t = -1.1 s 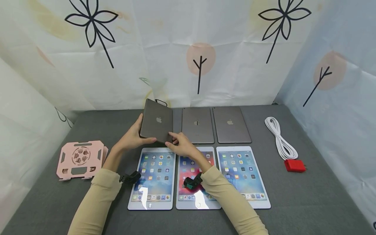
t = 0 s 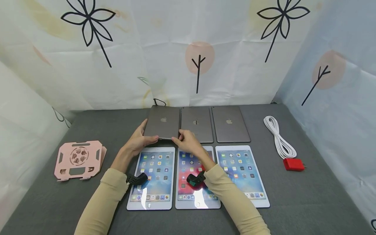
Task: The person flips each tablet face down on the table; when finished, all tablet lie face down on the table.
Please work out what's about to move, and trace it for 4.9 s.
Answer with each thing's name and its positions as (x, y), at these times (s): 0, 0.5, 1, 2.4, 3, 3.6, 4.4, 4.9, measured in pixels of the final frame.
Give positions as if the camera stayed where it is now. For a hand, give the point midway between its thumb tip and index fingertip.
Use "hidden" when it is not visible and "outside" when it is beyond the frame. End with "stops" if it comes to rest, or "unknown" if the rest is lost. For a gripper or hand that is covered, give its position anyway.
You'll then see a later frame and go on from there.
left hand: (150, 128) (151, 130) (149, 134) (149, 135) (150, 138) (177, 143) (215, 156) (218, 158)
right hand: (173, 137) (173, 141) (172, 138) (173, 137) (181, 142) (216, 149) (248, 157) (249, 157)

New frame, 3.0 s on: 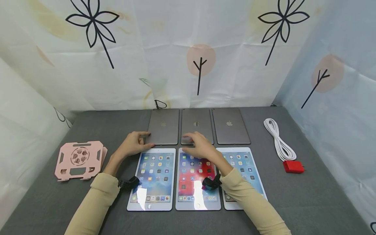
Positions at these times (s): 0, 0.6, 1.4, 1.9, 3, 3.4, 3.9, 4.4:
left hand: (151, 139) (178, 145) (215, 157) (218, 160) (218, 160) (219, 160) (224, 161) (230, 161)
right hand: (182, 144) (217, 151) (248, 159) (249, 159) (251, 155) (252, 149) (254, 145) (252, 142)

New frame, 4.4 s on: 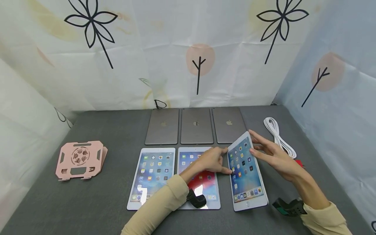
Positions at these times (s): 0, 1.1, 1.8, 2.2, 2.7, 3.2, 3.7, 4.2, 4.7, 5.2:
gold tablet with blue screen: (247, 172) (232, 171) (225, 171) (225, 171) (228, 171) (236, 172) (239, 173) (245, 175) stops
left hand: (230, 160) (227, 141) (220, 141) (218, 141) (214, 145) (218, 150) (220, 154) (225, 156) stops
right hand: (251, 141) (229, 148) (226, 154) (226, 155) (233, 152) (242, 152) (244, 154) (248, 155) stops

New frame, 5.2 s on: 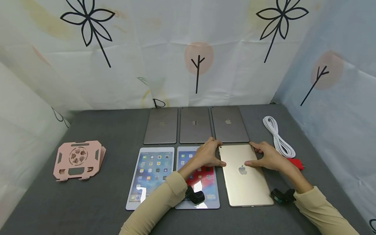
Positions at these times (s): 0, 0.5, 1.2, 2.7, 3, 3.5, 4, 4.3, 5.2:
gold tablet with red screen: (196, 176) (196, 176) (196, 176) (196, 176) (196, 176) (197, 174) (203, 172) (205, 171) (210, 168)
left hand: (224, 155) (225, 155) (215, 157) (181, 158) (181, 158) (183, 158) (190, 158) (194, 158) (206, 156)
right hand: (248, 154) (248, 155) (235, 155) (210, 156) (209, 155) (210, 148) (213, 143) (213, 141) (210, 137)

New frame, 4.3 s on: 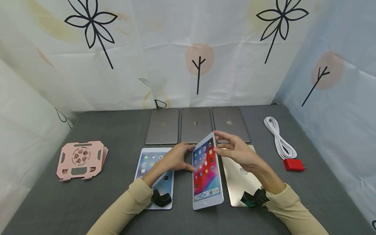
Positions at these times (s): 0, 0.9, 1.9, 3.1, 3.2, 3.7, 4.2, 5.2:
left hand: (195, 158) (207, 156) (197, 139) (186, 154) stops
right hand: (213, 141) (211, 137) (202, 152) (210, 154) stops

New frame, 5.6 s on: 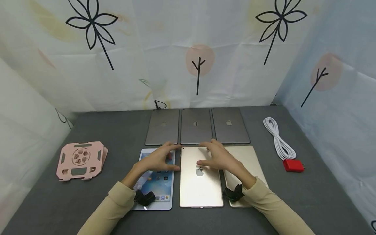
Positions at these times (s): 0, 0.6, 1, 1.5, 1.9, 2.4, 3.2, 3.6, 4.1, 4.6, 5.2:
gold tablet with blue screen: (153, 178) (153, 178) (154, 177) (155, 179) (154, 179) (151, 176) (164, 173) (166, 172) (165, 172) (163, 172) (153, 173)
left hand: (179, 158) (150, 157) (144, 159) (144, 161) (144, 161) (146, 160) (164, 160) (167, 159) (168, 156) (163, 138) (151, 141)
right hand: (197, 155) (173, 154) (170, 156) (171, 157) (172, 154) (169, 145) (170, 139) (170, 138) (168, 141) (167, 145) (166, 155)

